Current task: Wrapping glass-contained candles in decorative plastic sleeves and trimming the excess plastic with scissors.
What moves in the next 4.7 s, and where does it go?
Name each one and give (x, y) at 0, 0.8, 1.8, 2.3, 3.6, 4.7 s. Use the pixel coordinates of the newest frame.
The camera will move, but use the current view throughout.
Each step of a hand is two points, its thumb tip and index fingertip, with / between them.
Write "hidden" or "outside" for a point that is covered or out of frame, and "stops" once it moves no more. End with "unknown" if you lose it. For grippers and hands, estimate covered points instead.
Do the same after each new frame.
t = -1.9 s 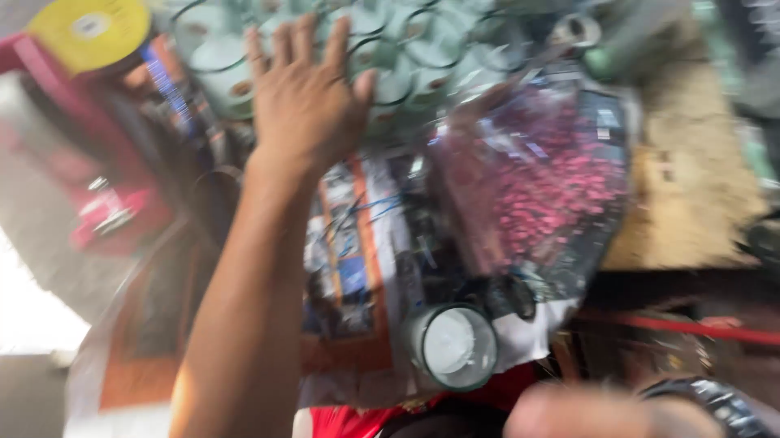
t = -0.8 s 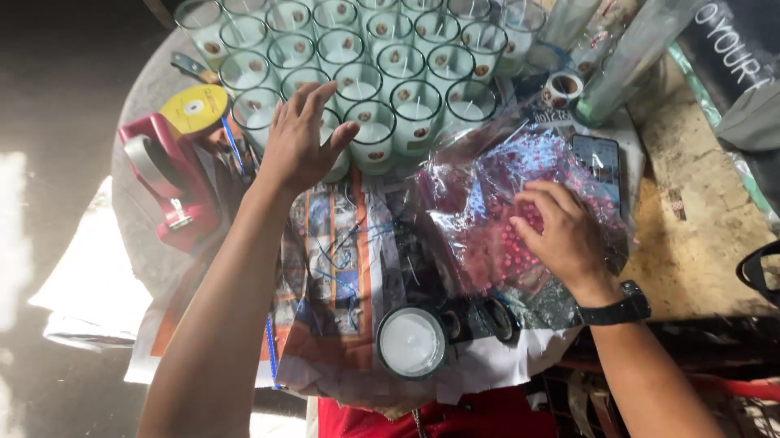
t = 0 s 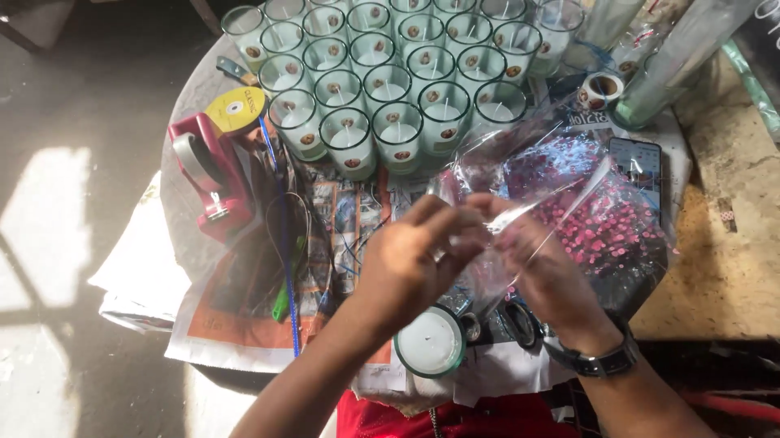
white candle in labelled glass: (429, 339) (429, 339) (429, 331) (475, 270) (483, 304) (499, 311)
clear plastic sleeve with pink dots: (536, 225) (518, 263) (370, 260) (395, 258) (407, 260) (462, 298)
left hand: (484, 244)/(481, 231) (369, 229)/(383, 132) (310, 211)/(324, 192) (309, 233)/(317, 209) (319, 217)/(304, 195) (182, 209)/(185, 206)
right hand: (505, 238)/(463, 206) (507, 207)/(465, 182) (435, 378)/(428, 289) (523, 256)/(472, 230) (513, 325)/(482, 266) (512, 333)/(493, 277)

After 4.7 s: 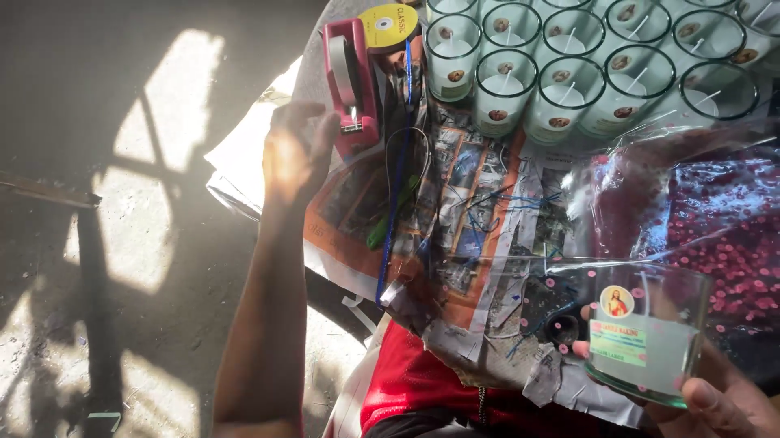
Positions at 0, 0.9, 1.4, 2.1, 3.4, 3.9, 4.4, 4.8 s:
white candle in labelled glass: (645, 333) (637, 334) (646, 390) (633, 397) (772, 430) (744, 390) (721, 357) (725, 369)
clear plastic sleeve with pink dots: (609, 304) (631, 305) (719, 380) (694, 390) (681, 370) (657, 335) (638, 309) (626, 292)
left hand: (336, 113)/(330, 112) (335, 158)/(338, 153) (764, 403)/(726, 397) (757, 413)/(734, 388) (558, 336)/(540, 244) (483, 305)/(484, 306) (514, 196)/(515, 169) (507, 178)/(510, 199)
right hand: (682, 368)/(651, 295) (710, 396)/(642, 293) outside/(629, 305) outside/(643, 358) outside/(766, 325) unknown

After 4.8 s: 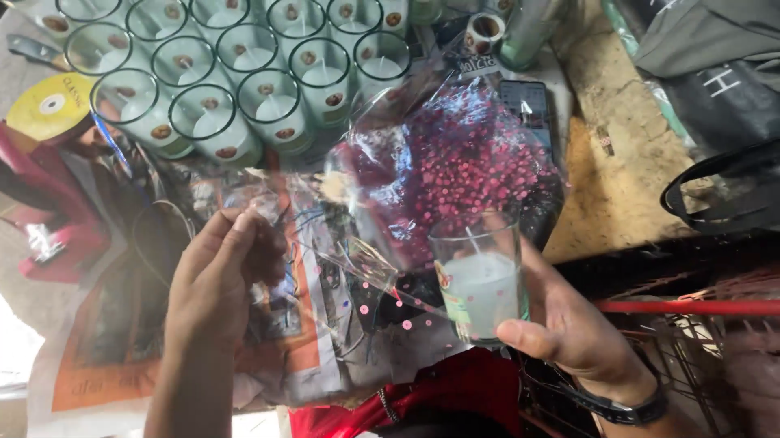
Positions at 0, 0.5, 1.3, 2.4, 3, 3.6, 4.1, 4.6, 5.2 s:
white candle in labelled glass: (480, 282) (493, 298) (483, 324) (502, 311) (540, 316) (523, 306) (509, 294) (500, 282) (498, 270)
clear plastic sleeve with pink dots: (384, 268) (393, 277) (414, 272) (451, 295) (498, 286) (516, 243) (526, 234) (543, 238) (516, 198)
left hand: (248, 216)/(263, 233) (280, 204)/(295, 229) (343, 249)/(270, 182) (385, 324)/(377, 207) (350, 219)/(335, 200) (497, 399)/(483, 308) (486, 388)/(459, 277) (504, 405)/(466, 300) (490, 391)/(458, 282)
right hand: (503, 328)/(489, 213) (542, 268)/(476, 232) (526, 313)/(469, 271) (526, 297)/(475, 260) (583, 285)/(499, 272) (595, 267)/(491, 247) (576, 269)/(523, 232) (589, 316)/(529, 233) (545, 275)/(487, 247)

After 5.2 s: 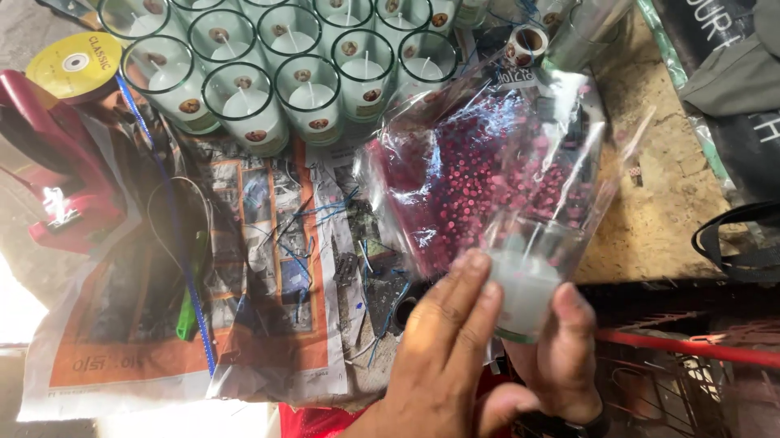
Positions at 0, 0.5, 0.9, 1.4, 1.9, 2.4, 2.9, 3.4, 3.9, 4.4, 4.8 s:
white candle in labelled glass: (528, 280) (525, 290) (525, 288) (475, 275) (469, 263) (456, 263) (485, 269) (465, 271) (451, 270) (416, 279) (425, 276)
clear plastic sleeve with pink dots: (555, 207) (560, 220) (539, 218) (488, 214) (473, 193) (462, 191) (486, 206) (463, 203) (445, 204) (407, 210) (409, 209)
left hand: (532, 409)/(496, 290) (441, 320)/(432, 266) (483, 300)/(462, 297) (466, 286)/(440, 295) (461, 297)/(434, 303) (139, 235)/(141, 243) (37, 241)/(20, 221) (13, 199)/(41, 220) (31, 252)/(29, 301) (323, 333)/(313, 332) (403, 303)/(368, 311)
right hand: (571, 287)/(506, 253) (555, 311)/(494, 260) (572, 306)/(500, 266) (505, 310)/(464, 244) (472, 294)/(461, 257) (456, 298)/(449, 222) (495, 306)/(484, 221) (475, 309)/(450, 241) (470, 299)/(433, 250) (419, 304)/(400, 257) (412, 320)/(425, 257)

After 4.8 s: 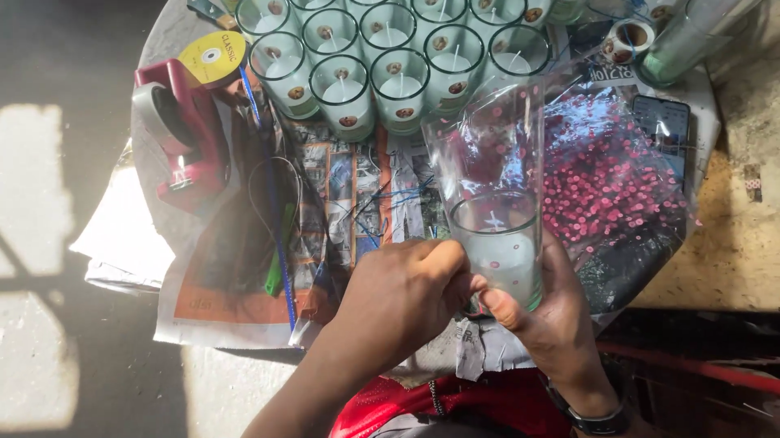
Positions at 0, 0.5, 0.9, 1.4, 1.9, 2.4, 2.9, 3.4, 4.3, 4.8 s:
white candle in labelled glass: (498, 253) (549, 285) (592, 252) (630, 268) (618, 266) (642, 288) (639, 280) (544, 257) (491, 178) outside
clear plastic sleeve with pink dots: (490, 189) (547, 217) (589, 215) (637, 222) (618, 239) (642, 278) (640, 266) (542, 189) (466, 163) outside
pink tape dispenser: (178, 134) (178, 134) (178, 134) (138, 124) (190, 181) (164, 193) (178, 165) (184, 167) stops
left hand: (474, 277)/(440, 280) (457, 282)/(422, 268) (210, 196)/(124, 176) (78, 153)/(111, 166) (108, 269)/(121, 278) (125, 248)/(155, 258) (199, 215)/(147, 215) (321, 255)/(293, 216) (570, 215)/(517, 74) outside
right hand: (484, 291)/(499, 237) (587, 309)/(501, 268) (601, 264)/(575, 220) (625, 252)/(588, 259) (606, 283)/(592, 242) (652, 257)/(624, 253) (654, 259)/(623, 249) (605, 275)/(529, 226) (605, 216)/(605, 143) (557, 185)/(582, 144)

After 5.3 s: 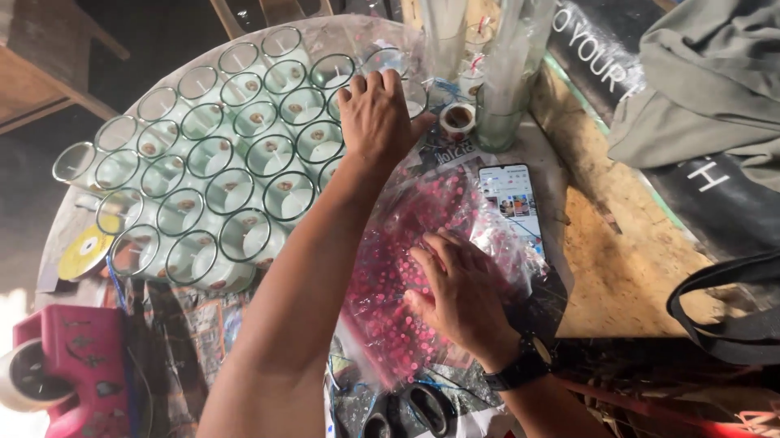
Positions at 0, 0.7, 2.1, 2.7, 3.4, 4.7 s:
white candle in labelled glass: (406, 103) (397, 119) stops
clear plastic sleeve with pink dots: (396, 67) (387, 96) stops
white candle in labelled glass: hidden (348, 187) (240, 416) outside outside outside
clear plastic sleeve with pink dots: hidden (438, 259) (429, 288) (381, 400) (355, 359) outside
left hand: (434, 117)/(390, 83) (325, 197)/(327, 208) outside/(225, 423) outside/(301, 341) (271, 424)/(283, 402) outside
right hand: (411, 294)/(415, 251) (407, 294)/(410, 254) (444, 247)/(450, 247) (379, 333)/(396, 318) (430, 360)/(413, 350) outside

